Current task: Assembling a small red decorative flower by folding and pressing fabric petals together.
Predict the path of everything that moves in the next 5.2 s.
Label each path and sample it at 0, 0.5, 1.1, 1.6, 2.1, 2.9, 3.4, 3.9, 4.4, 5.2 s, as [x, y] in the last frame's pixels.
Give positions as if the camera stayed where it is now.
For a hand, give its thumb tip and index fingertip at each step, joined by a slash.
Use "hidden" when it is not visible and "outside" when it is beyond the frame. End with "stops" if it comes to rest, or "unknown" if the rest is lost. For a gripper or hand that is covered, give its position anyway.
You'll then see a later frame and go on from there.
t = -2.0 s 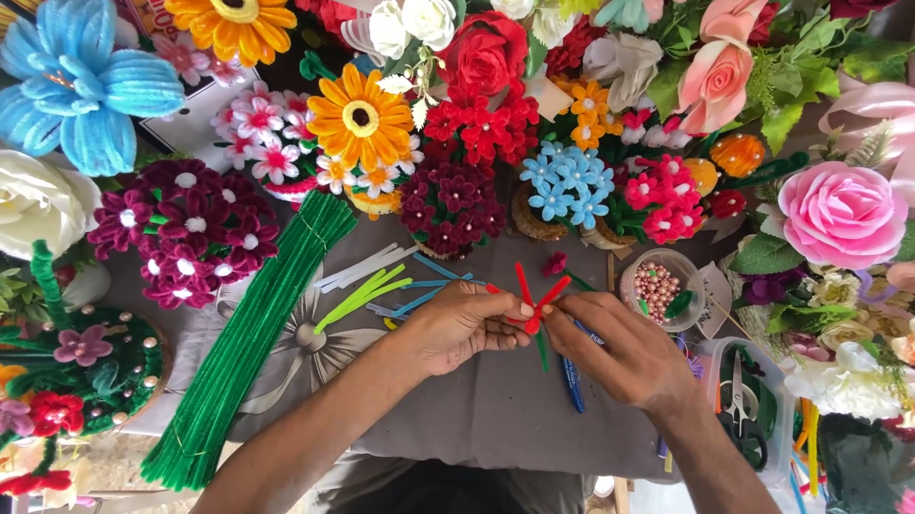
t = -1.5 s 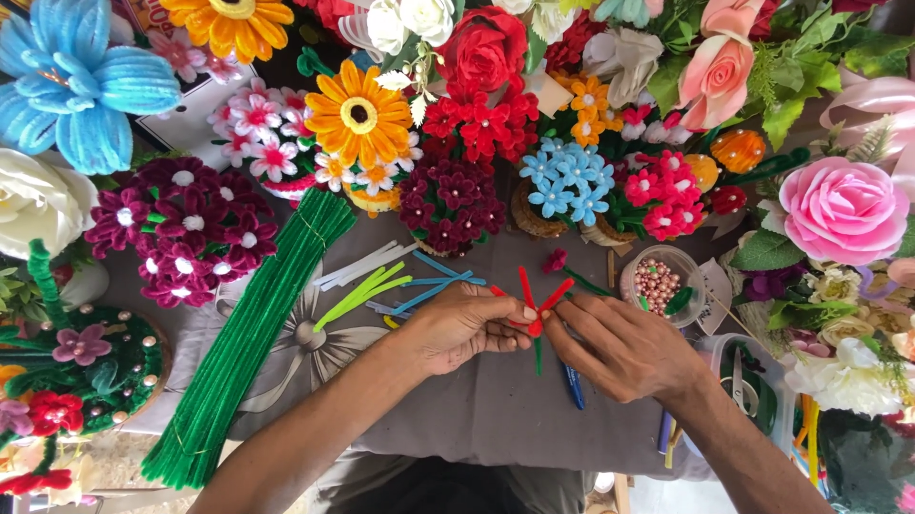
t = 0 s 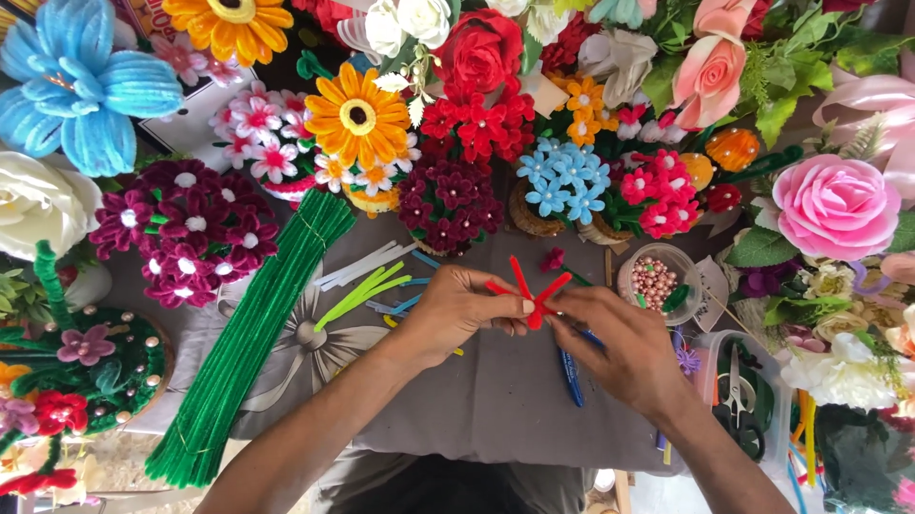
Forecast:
right hand: [550, 323]/[543, 303] [542, 313]/[543, 304] [562, 313]/[544, 316] [564, 309]/[564, 294] [561, 305]/[565, 293] [549, 317]/[551, 287] [550, 324]/[551, 310] [549, 323]/[548, 308] [550, 315]/[551, 299] [562, 336]/[545, 327]

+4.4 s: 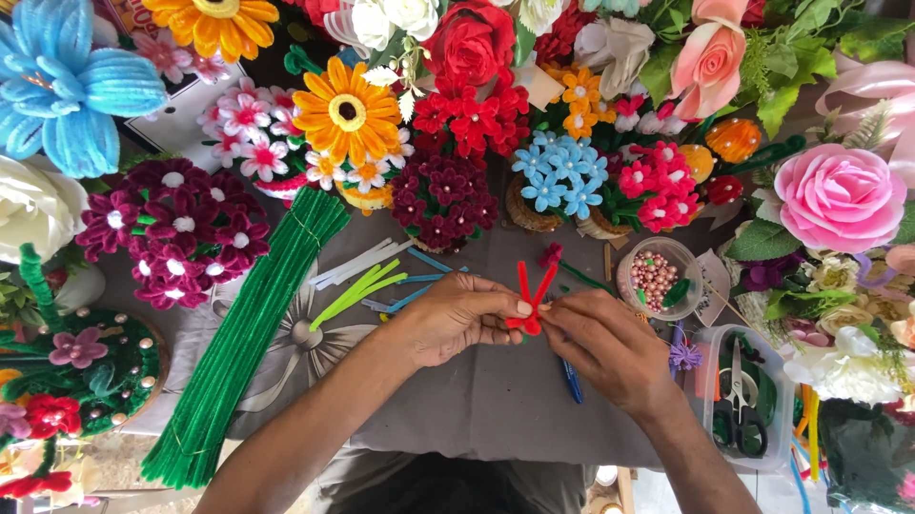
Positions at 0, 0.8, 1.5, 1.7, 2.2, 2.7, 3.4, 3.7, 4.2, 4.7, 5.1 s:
left hand: [529, 312]/[533, 309] [530, 320]/[534, 316] [529, 315]/[533, 310] [531, 318]/[529, 306] [537, 327]/[532, 309] [529, 313]/[530, 307] [534, 323]/[532, 305] [535, 324]/[538, 311] [540, 307]/[538, 293] [542, 296]/[541, 291] [536, 302]/[536, 292]
right hand: [547, 312]/[547, 296] [559, 335]/[543, 325] [550, 319]/[542, 315] [543, 318]/[542, 311] [545, 322]/[533, 330] [550, 319]/[538, 310] [546, 319]/[542, 328] [563, 303]/[551, 292] [552, 308]/[561, 286] [551, 294]/[552, 284] [549, 298]/[541, 285]

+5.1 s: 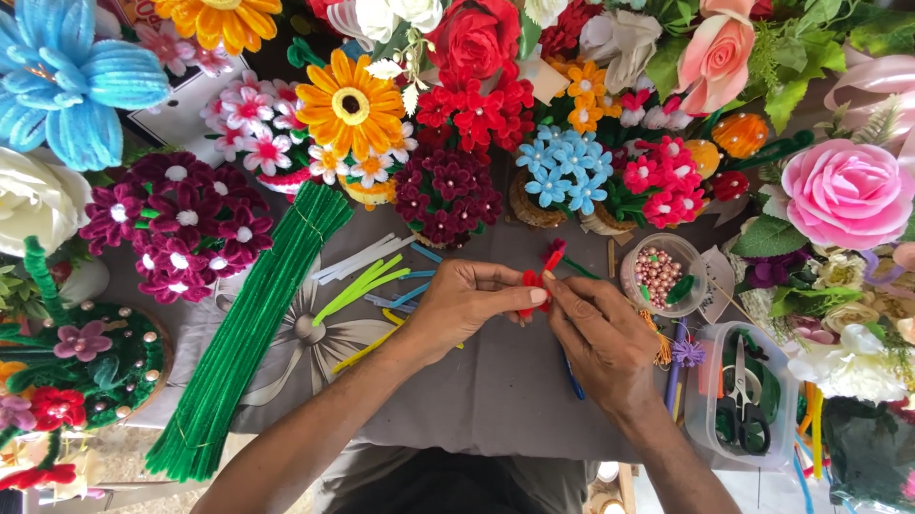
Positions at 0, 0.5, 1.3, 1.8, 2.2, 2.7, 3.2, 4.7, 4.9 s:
small red pipe-cleaner flower with green stem: [538, 291] [534, 295] [530, 297] [529, 308] [533, 309] [537, 300] [536, 302] [543, 298] [544, 291]
left hand: [540, 297]/[539, 287] [533, 297]/[535, 289] [525, 301]/[530, 294] [522, 311]/[531, 303] [528, 317]/[534, 303] [529, 308]/[535, 292] [530, 307]/[535, 293] [535, 303]/[535, 280] [543, 298]/[539, 279]
right hand: [553, 293]/[544, 280] [548, 299]/[544, 294] [544, 304]/[543, 295] [570, 335]/[536, 313] [564, 329]/[536, 307] [545, 308]/[539, 308] [552, 317]/[542, 297] [551, 301]/[550, 291] [552, 290]/[552, 285]

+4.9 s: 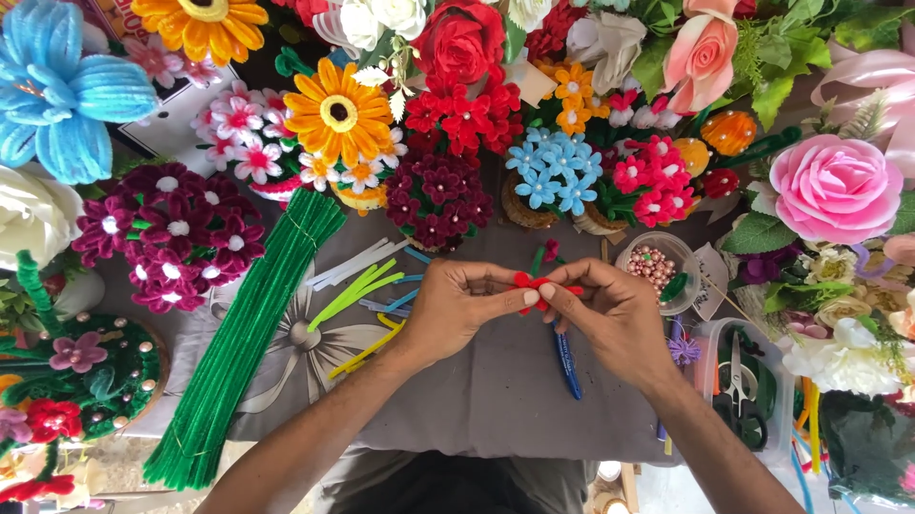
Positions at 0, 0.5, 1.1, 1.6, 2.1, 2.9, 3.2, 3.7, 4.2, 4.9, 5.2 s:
small red pipe-cleaner flower with green stem: [536, 293] [523, 306] [532, 289] [521, 280] [524, 286] [523, 290] [521, 291] [522, 296] [523, 302] stops
left hand: [536, 300]/[531, 280] [532, 314]/[527, 295] [533, 292]/[529, 279] [536, 284]/[525, 271] [527, 285]/[525, 276] [521, 290]/[522, 279] [521, 290]/[519, 281] [519, 297]/[521, 292] stops
right hand: [544, 291]/[544, 286] [535, 298]/[537, 295] [541, 292]/[543, 275] [533, 279]/[527, 266] [537, 289]/[529, 280] [535, 294]/[527, 288] [532, 295]/[526, 291] [537, 304]/[535, 295] [538, 315]/[534, 311] [542, 320]/[528, 308] [529, 309]/[528, 305]

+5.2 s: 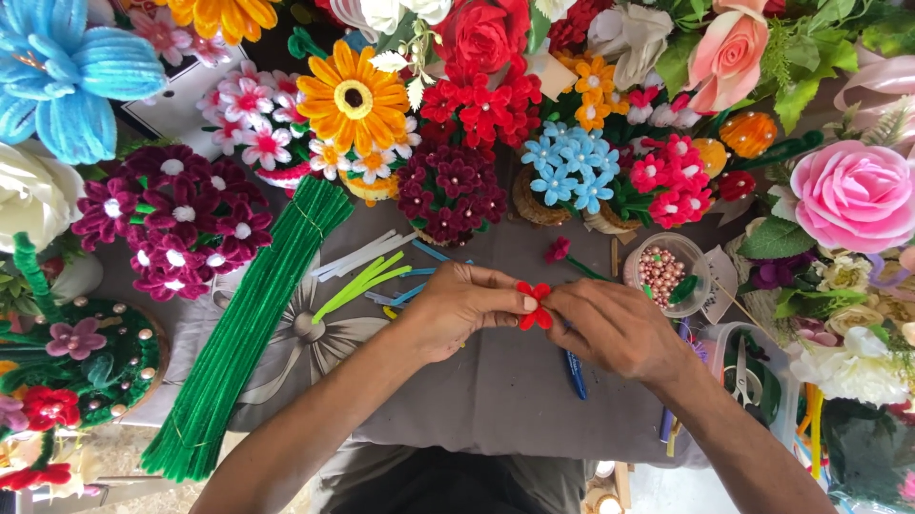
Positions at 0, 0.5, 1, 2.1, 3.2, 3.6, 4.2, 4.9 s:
small red pipe-cleaner flower with green stem: [535, 306] [539, 308] [538, 304] [547, 298] [548, 303] [547, 304] [537, 282] [543, 290]
left hand: [533, 306]/[532, 295] [540, 312]/[537, 293] [537, 305]/[536, 298] [547, 303]/[544, 286] [546, 310]/[550, 291] [548, 318]/[553, 294] [539, 291]/[538, 272] [549, 302]/[547, 280]
right hand: [541, 308]/[540, 304] [551, 309]/[550, 321] [552, 313]/[548, 305] [565, 308]/[559, 302] [553, 303]/[548, 295] [546, 306]/[541, 306] [569, 307]/[565, 298] [555, 299]/[547, 317]

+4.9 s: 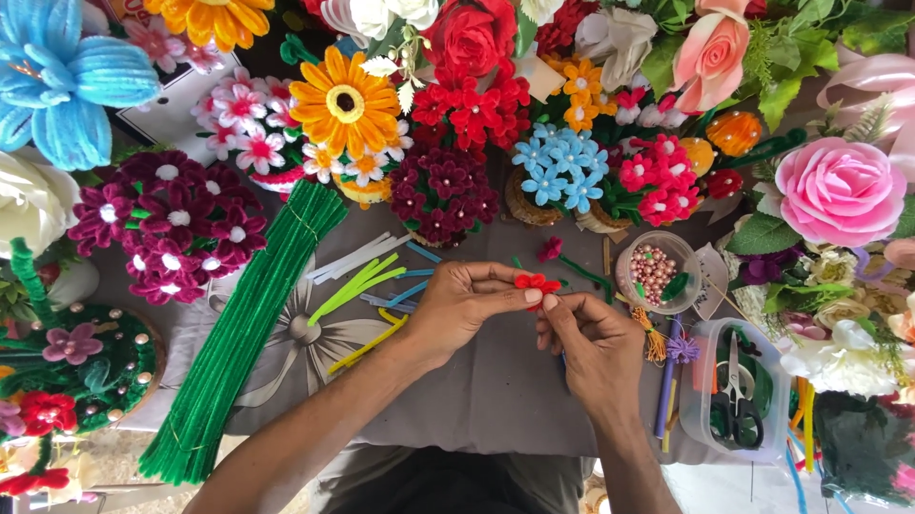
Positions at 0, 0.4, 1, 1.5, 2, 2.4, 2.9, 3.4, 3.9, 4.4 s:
small red pipe-cleaner flower with green stem: [536, 288] [535, 283] [535, 293] [530, 286] [529, 302] [539, 299] [533, 318] [542, 292] [537, 301] [528, 298]
left hand: [542, 299]/[540, 278] [538, 292]/[536, 272] [544, 306]/[539, 286] [539, 296]/[533, 275] [545, 324]/[539, 300] [543, 310]/[538, 289] [540, 326]/[538, 306] [550, 306]/[547, 286] [546, 312]/[539, 298] [545, 310]/[535, 296]
right hand: [548, 296]/[541, 315] [557, 291]/[548, 307] [553, 291]/[552, 303] [562, 289]/[555, 295] [542, 301]/[541, 291] [556, 292]/[556, 286] [541, 307]/[541, 309] [560, 287]/[557, 285] [546, 292]/[545, 285] [544, 287]/[548, 299]

